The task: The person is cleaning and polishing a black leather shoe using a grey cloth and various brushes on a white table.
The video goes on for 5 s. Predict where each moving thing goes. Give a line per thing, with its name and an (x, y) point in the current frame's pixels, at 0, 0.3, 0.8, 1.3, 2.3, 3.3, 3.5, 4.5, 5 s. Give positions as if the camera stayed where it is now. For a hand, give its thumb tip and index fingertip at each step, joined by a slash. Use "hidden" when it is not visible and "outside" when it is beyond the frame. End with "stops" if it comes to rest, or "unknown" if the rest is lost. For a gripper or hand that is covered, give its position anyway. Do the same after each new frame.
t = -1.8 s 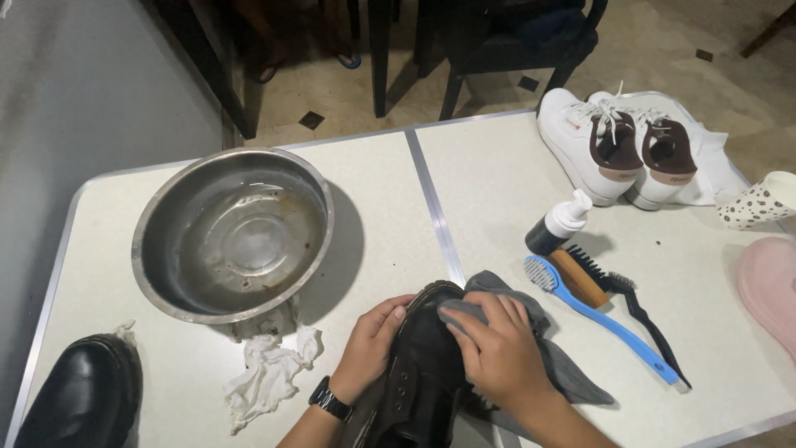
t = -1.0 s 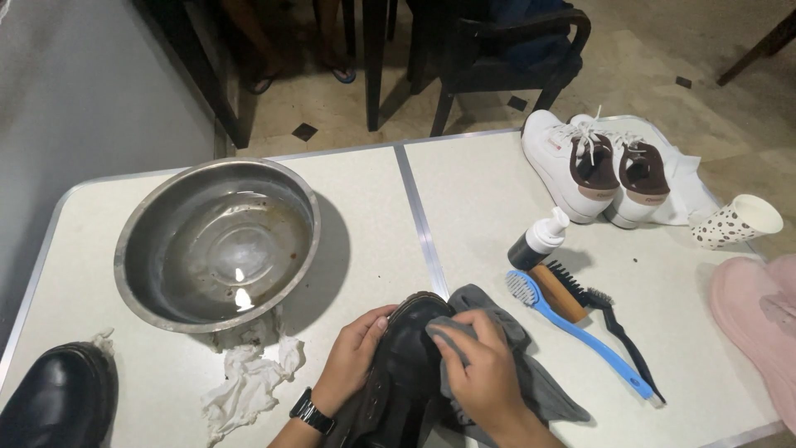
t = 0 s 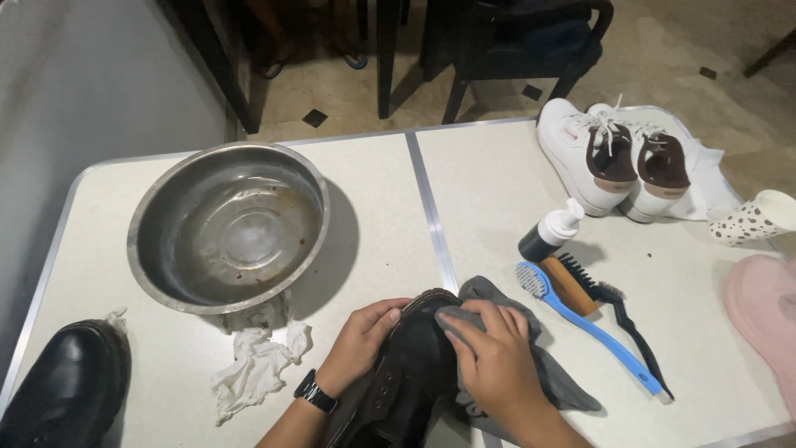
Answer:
black leather shoe: (400, 380) (404, 381) (399, 405) (399, 408) (406, 419) (406, 419) (406, 419) (390, 422) (388, 419)
grey cloth: (535, 348) (532, 348) (516, 349) (526, 351) (529, 376) (538, 363) (541, 367) (555, 390) (558, 419)
left hand: (398, 311)/(413, 303) (399, 310)/(412, 302) (393, 323)/(401, 310) outside outside unknown
right hand: (453, 334)/(442, 318) (463, 351)/(452, 328) (473, 364)/(461, 348) (466, 362)/(453, 332) (479, 377)/(463, 354) (479, 388)/(462, 362) (482, 390)/(465, 364) (474, 375)/(459, 344) (474, 394)/(454, 364)

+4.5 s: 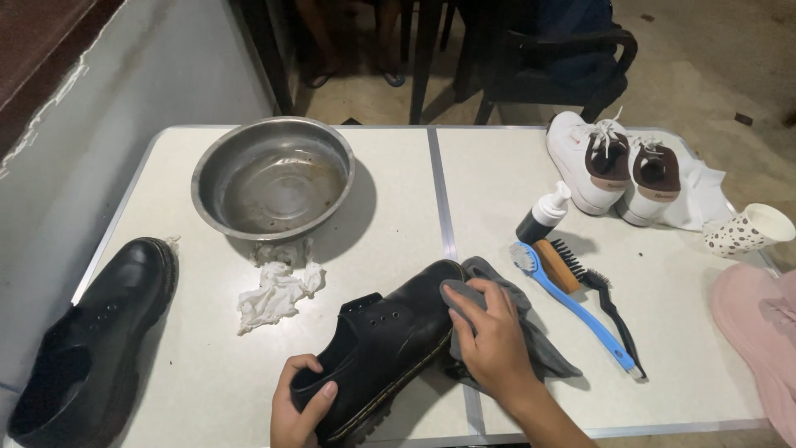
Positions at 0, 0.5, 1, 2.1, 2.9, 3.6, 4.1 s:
grey cloth: (522, 330) (520, 350) (496, 347) (507, 343) (477, 366) (478, 369) (480, 358)
left hand: (333, 383)/(319, 373) (323, 375)/(315, 368) (321, 376)/(316, 369) (320, 376)/(316, 368) (322, 376)/(319, 366) (322, 375)/(318, 365) (323, 354)/(320, 349)
right hand: (454, 312)/(445, 286) (452, 325)/(437, 297) (445, 330)/(428, 306) (439, 342)/(420, 316) (447, 298)/(437, 284) (448, 297)/(440, 287) (450, 287)/(443, 268)

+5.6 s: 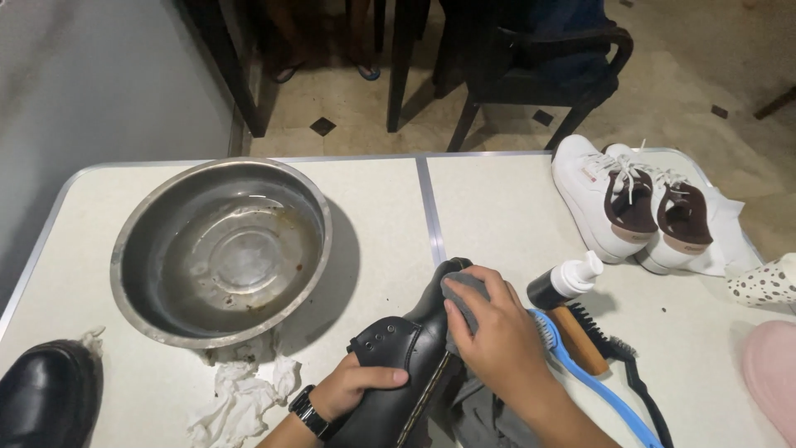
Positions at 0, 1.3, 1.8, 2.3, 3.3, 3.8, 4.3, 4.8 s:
grey cloth: (481, 392) (491, 371) (473, 367) (467, 378) (494, 371) (496, 370) (471, 378) (471, 379)
left hand: (403, 376)/(417, 350) (365, 340)/(403, 346) (369, 349)/(404, 353) (369, 353)/(403, 348) stops
right hand: (450, 306)/(447, 282) (418, 380)/(414, 349) (435, 352)/(430, 325) (435, 349)/(435, 320) (423, 378)/(421, 353) (425, 386)/(421, 358) (441, 359)/(437, 332) (439, 359)/(436, 332)

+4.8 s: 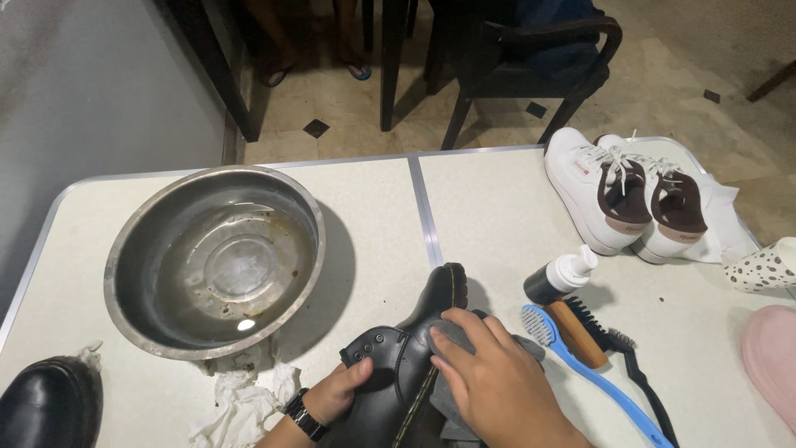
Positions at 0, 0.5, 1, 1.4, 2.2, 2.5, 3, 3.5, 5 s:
grey cloth: (470, 380) (470, 380) (469, 375) (466, 381) (495, 371) (463, 387) (496, 362) (495, 365) (475, 378)
right hand: (438, 360)/(434, 334) (437, 359)/(432, 334) (428, 371)/(421, 348) (432, 357)/(429, 331) (419, 403)/(416, 378) (438, 347)/(439, 313) (422, 369)/(420, 345) (418, 386)/(417, 365) (428, 362)/(427, 340)

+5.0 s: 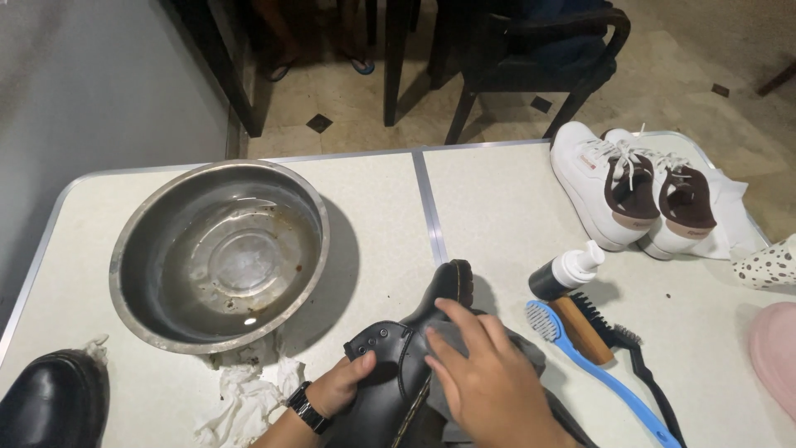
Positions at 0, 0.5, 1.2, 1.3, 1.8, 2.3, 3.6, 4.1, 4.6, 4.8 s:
grey cloth: (479, 373) (512, 366) (497, 370) (497, 370) (506, 362) (485, 404) (492, 368) stops
right hand: (432, 357)/(431, 335) (411, 402)/(410, 380) (433, 369)/(428, 345) (437, 362)/(433, 339) (431, 367)/(423, 344) (456, 336)/(450, 313) (426, 345)/(426, 319) stops

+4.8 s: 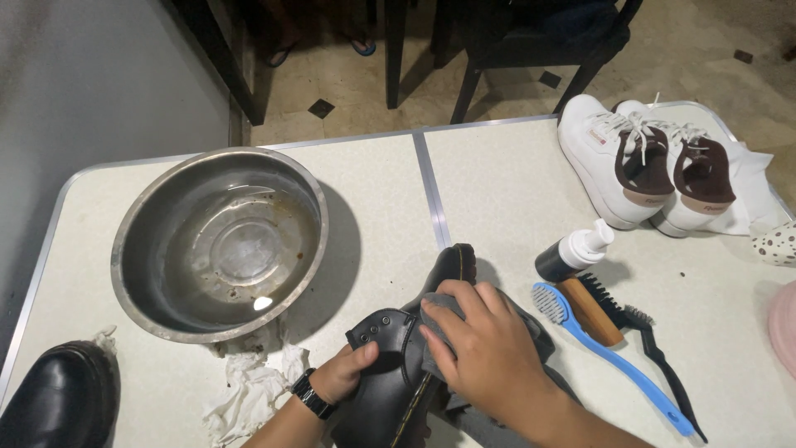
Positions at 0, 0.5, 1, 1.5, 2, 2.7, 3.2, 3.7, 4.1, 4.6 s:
black leather shoe: (402, 356) (402, 357) (401, 356) (400, 357) (401, 357) (402, 356) (415, 356) (422, 363) stops
grey cloth: (494, 355) (495, 355) (495, 355) (494, 355) (494, 355) (494, 355) (478, 389) (478, 403) (485, 400) (488, 397)
left hand: (376, 346)/(407, 331) (376, 345)/(405, 332) (376, 345)/(406, 332) (374, 344)/(404, 333) (372, 341)/(407, 329) (372, 341)/(407, 330) (386, 351)/(418, 342) (403, 365)/(430, 353) (414, 362)/(435, 357) (427, 410)/(448, 382)
right hand: (424, 328)/(425, 303) (425, 327)/(425, 303) (424, 326)/(424, 303) (425, 327)/(425, 304) (426, 327)/(424, 303) (425, 328)/(425, 304) (453, 350)/(451, 323) (459, 353)/(451, 331) (458, 396)/(444, 373) (464, 396)/(449, 365)

